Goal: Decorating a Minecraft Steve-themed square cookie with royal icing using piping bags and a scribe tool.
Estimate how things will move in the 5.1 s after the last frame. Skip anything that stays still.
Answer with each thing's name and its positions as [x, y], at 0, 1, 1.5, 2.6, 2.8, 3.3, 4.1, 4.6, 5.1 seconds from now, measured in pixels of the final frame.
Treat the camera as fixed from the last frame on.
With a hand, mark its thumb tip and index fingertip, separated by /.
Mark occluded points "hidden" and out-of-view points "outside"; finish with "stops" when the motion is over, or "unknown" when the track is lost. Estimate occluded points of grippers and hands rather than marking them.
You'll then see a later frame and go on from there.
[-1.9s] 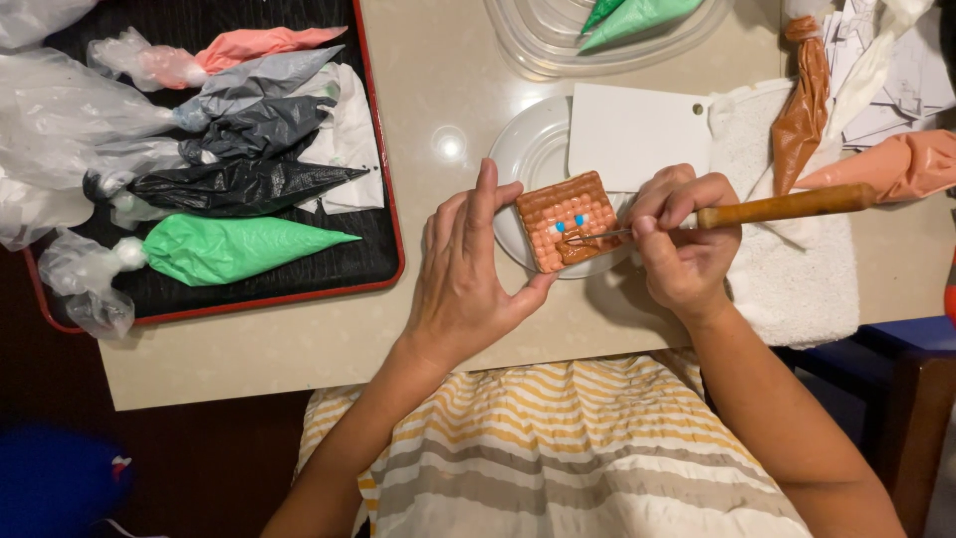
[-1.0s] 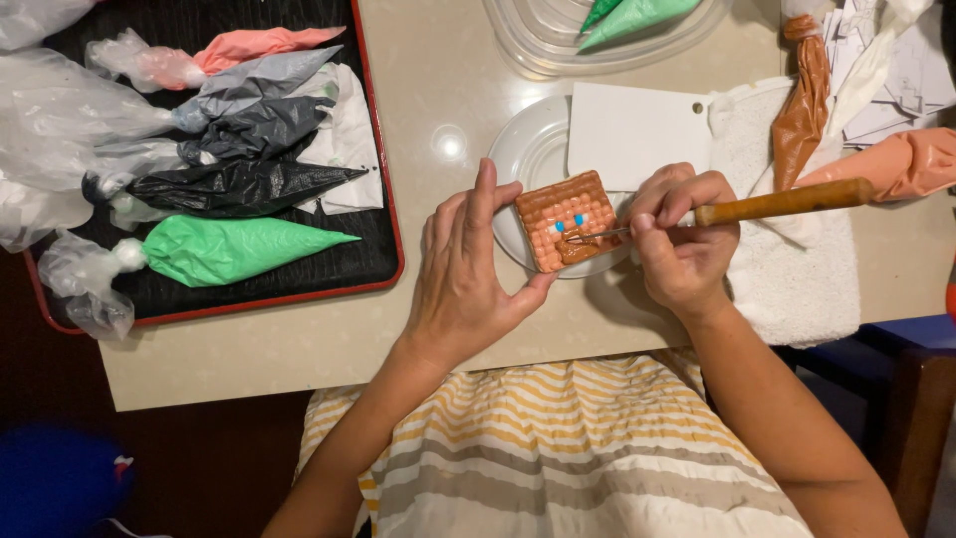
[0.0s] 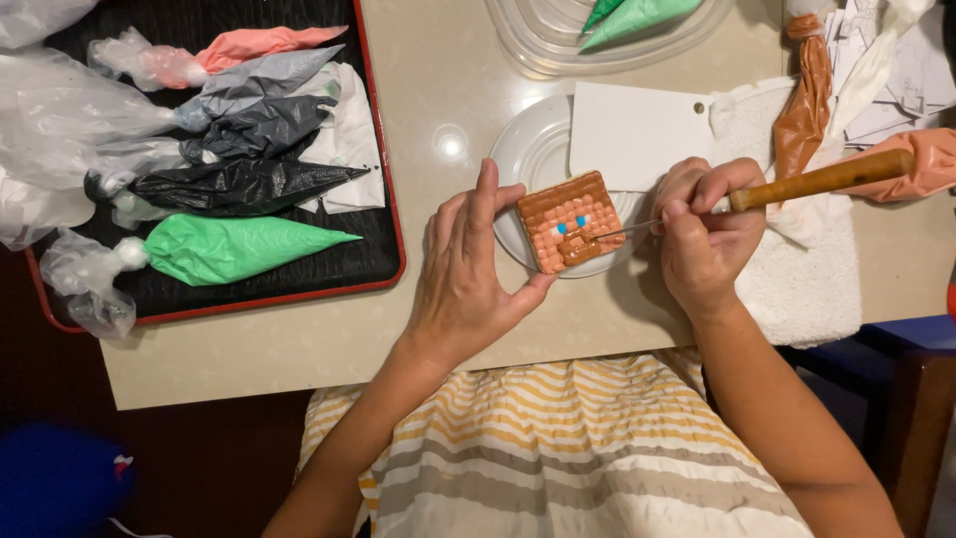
wooden-handled scribe tool: [747, 199] [744, 200] [744, 197] [917, 245] [946, 289] [825, 337] [921, 288] [824, 303] [752, 273]
right hand: [671, 203]/[706, 206] [668, 202]/[702, 207] [667, 201]/[699, 204] [869, 259]/[896, 242] [893, 268]/[912, 270] [811, 313]/[817, 312] [868, 272]/[889, 280] [795, 296]/[786, 280] [697, 241]/[730, 256]

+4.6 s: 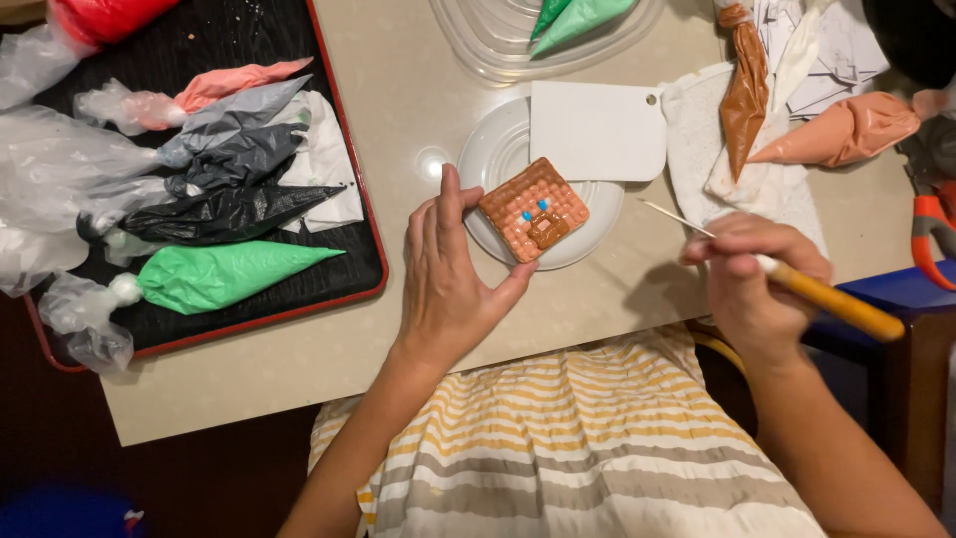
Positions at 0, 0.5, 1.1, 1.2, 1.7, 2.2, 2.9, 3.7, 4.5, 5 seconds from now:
square Minecraft Steve cookie: [533, 211] [531, 211] [533, 211] [534, 210] [535, 214] [533, 211] [533, 210] [539, 215] [536, 220] [555, 276]
wooden-handled scribe tool: [769, 266] [703, 247] [702, 248] [706, 246] [723, 212] [726, 208] [712, 218] [757, 232] [749, 220] [749, 220]
left hand: [528, 266]/[442, 166] [526, 266]/[440, 167] [529, 265]/[443, 166] [529, 266]/[443, 167] [524, 267]/[445, 167] [522, 265]/[445, 166] [519, 268]/[445, 165] [532, 269]/[449, 168] [525, 270]/[438, 166] [533, 327]/[423, 208]
right hand: [742, 263]/[734, 250] [651, 225]/[683, 236] [647, 225]/[681, 237] [650, 224]/[681, 235] [688, 202]/[710, 213] [692, 197]/[706, 195] [671, 207]/[702, 212] [768, 216]/[752, 211] [778, 191]/[777, 180] [805, 185]/[810, 172]

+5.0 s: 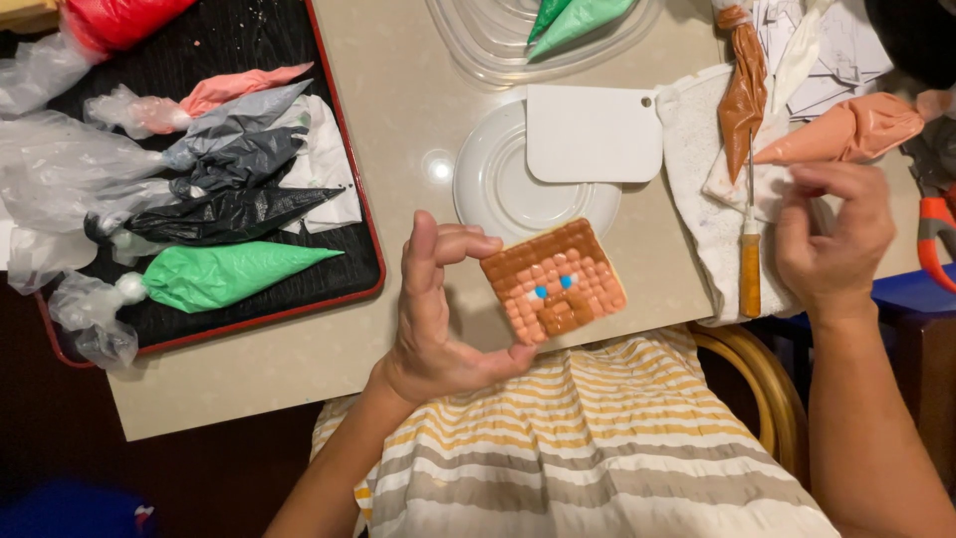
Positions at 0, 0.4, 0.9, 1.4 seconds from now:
square Minecraft Steve cookie: [553, 282] [591, 326] [507, 184] [502, 188]
wooden-handled scribe tool: [750, 230] [750, 230] [750, 230] [805, 224]
left hand: [532, 334]/[423, 214] [551, 375]/[465, 238] [514, 239]/[396, 135] [511, 243]/[395, 147]
right hand: [804, 195]/[808, 182] [727, 269]/[740, 259] [767, 245]/[735, 220] [769, 182]/[782, 179]

